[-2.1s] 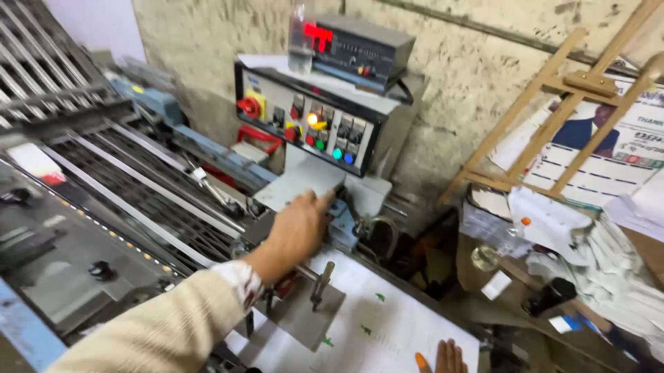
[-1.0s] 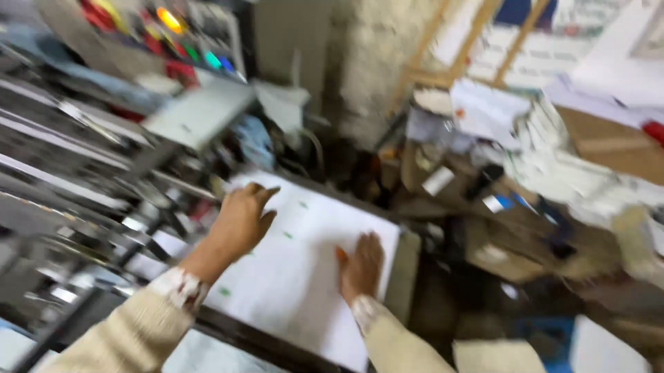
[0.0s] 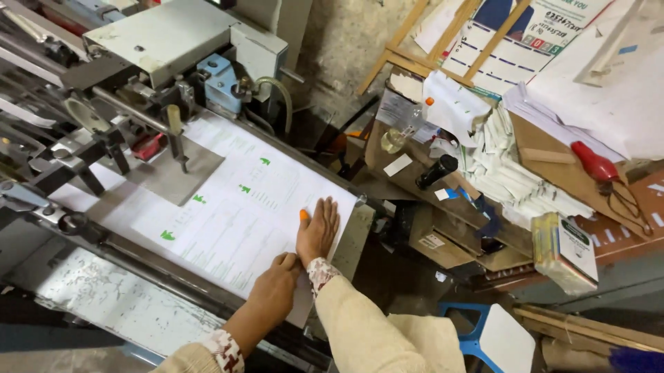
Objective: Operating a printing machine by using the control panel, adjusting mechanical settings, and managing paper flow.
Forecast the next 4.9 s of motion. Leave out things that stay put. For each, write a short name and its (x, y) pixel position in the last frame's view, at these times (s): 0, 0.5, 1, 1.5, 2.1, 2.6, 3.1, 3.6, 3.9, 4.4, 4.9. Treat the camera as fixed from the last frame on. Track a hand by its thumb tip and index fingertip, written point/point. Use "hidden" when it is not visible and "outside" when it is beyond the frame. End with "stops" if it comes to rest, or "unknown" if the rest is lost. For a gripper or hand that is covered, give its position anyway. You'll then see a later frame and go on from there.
clear plastic bottle with orange cap: (406, 127) (406, 127) (406, 127) (406, 127) (406, 127) (406, 127) (406, 127) (406, 127) (413, 127) (403, 134) (393, 122)
left hand: (290, 284)/(300, 266) (296, 282)/(301, 265) (308, 278)/(308, 263) (308, 282)/(303, 266) (340, 282)/(319, 249) (355, 286)/(345, 252) (352, 279)/(337, 254) unknown
right hand: (305, 212)/(322, 198) (389, 285)/(388, 270) (387, 344)/(387, 311) (394, 330)/(391, 309) (354, 211)/(349, 176) (351, 213)/(350, 175) (357, 208)/(351, 178) (370, 169)/(368, 150) (406, 125)/(422, 105) (423, 114)/(424, 110) (451, 91)/(438, 74)

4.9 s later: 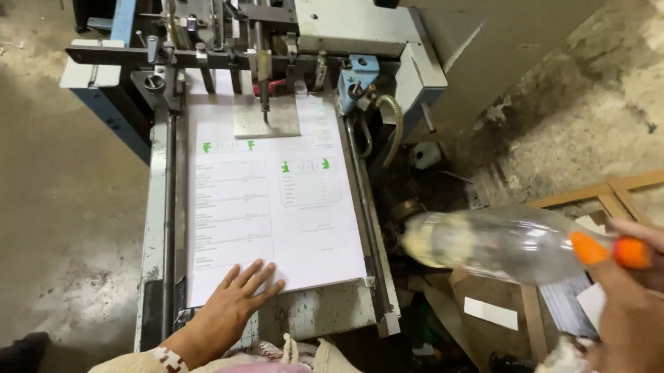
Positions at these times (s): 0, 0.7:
clear plastic bottle with orange cap: (508, 246) (293, 226)
left hand: (230, 307)/(284, 280) (242, 298)/(283, 274)
right hand: (603, 264)/(604, 226) (284, 210)/(285, 171)

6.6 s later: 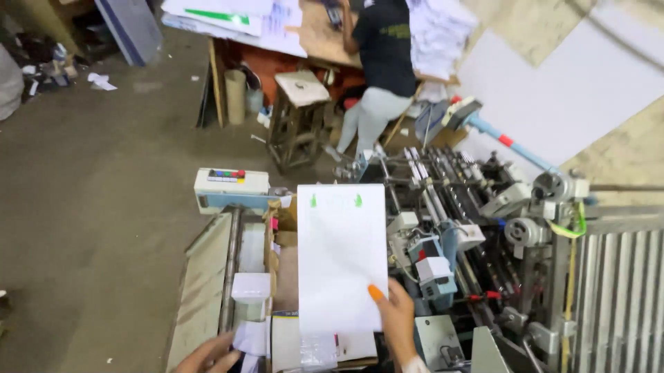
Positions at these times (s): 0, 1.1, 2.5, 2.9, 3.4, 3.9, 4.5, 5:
folded white sheet with green print: (341, 258) outside outside outside outside outside outside outside
left hand: (237, 354)/(236, 335) outside/(257, 366) outside outside outside outside stops
right hand: (371, 289)/(373, 279) (357, 362)/(358, 345) outside outside outside outside outside outside

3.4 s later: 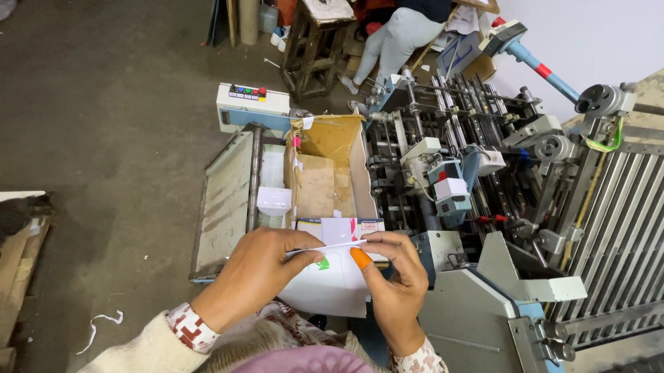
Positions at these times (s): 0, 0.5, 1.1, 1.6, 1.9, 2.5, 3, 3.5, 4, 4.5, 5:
folded white sheet with green print: (328, 278) (324, 273) (322, 273) (321, 276) (322, 279) (293, 254) (333, 208) (309, 196) (327, 230) (340, 256) (331, 243)
left hand: (320, 253)/(326, 258) (317, 251)/(321, 255) (315, 251)/(320, 254) (314, 253)/(318, 257) (316, 256)/(319, 258) (275, 203)/(280, 213) (258, 230)/(267, 202) (261, 241)/(270, 234) (318, 279)/(318, 249) (331, 312)/(328, 265) (318, 295)/(333, 268)
right hand: (356, 252)/(360, 246) (353, 248)/(357, 239) (351, 248)/(354, 243) (349, 254)/(352, 251) (351, 254)/(353, 249) (337, 283)/(335, 266) (366, 254)/(369, 241) (377, 248)/(368, 239) (356, 263)/(354, 246) (354, 266)/(351, 250) (358, 268)/(354, 252)

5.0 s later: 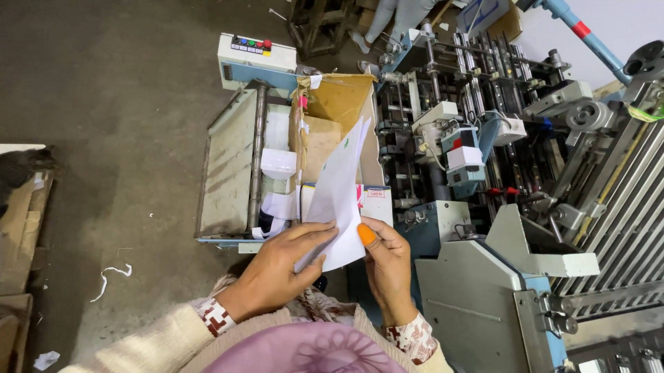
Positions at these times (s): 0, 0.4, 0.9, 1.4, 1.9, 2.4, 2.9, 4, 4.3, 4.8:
folded white sheet with green print: (336, 205) (341, 228) (338, 234) (334, 234) (330, 232) (322, 238) (322, 240) (289, 208) (275, 169) (310, 179)
left hand: (321, 257)/(337, 231) (315, 245)/(336, 235) (316, 244)/(331, 237) (314, 243)/(328, 237) (311, 241)/(318, 224) (314, 239)/(320, 234) (313, 241)/(320, 235) (285, 219)/(282, 204) (283, 198)/(286, 182) (269, 177)/(271, 165)
right hand: (363, 232)/(359, 216) (357, 233)/(357, 217) (353, 233)/(355, 216) (349, 229)/(353, 215) (346, 226)/(346, 211) (342, 229)/(344, 213) (342, 229)/(343, 215) (348, 244)/(349, 219) (354, 242)/(356, 224) (385, 226)/(350, 219)

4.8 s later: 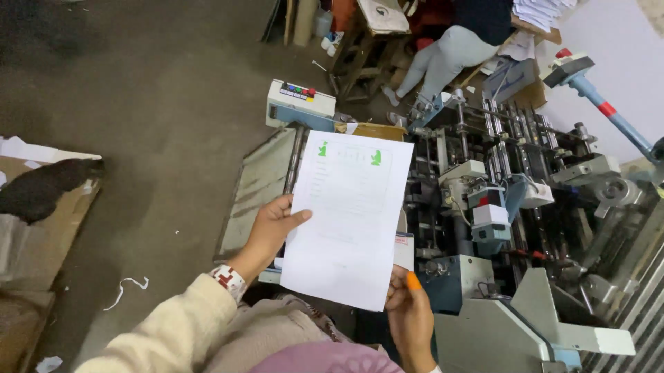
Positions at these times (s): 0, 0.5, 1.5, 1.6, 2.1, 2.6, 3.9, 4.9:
folded white sheet with green print: (345, 219) (346, 227) (346, 242) (352, 251) (350, 260) (339, 266) (340, 262) (359, 273)
left hand: (310, 212)/(312, 202) (293, 200)/(310, 184) (307, 216)/(319, 200) (313, 225)/(327, 212) (314, 228)/(322, 225) (305, 221)/(314, 217) (281, 226)/(288, 223) (351, 261)/(354, 250)
right hand: (413, 273)/(378, 261) (372, 280)/(376, 262) (382, 269)/(387, 251) (397, 263)/(401, 249) (394, 260)/(401, 244) (406, 257)/(402, 245) (420, 271)/(431, 273) (375, 274)/(386, 270)

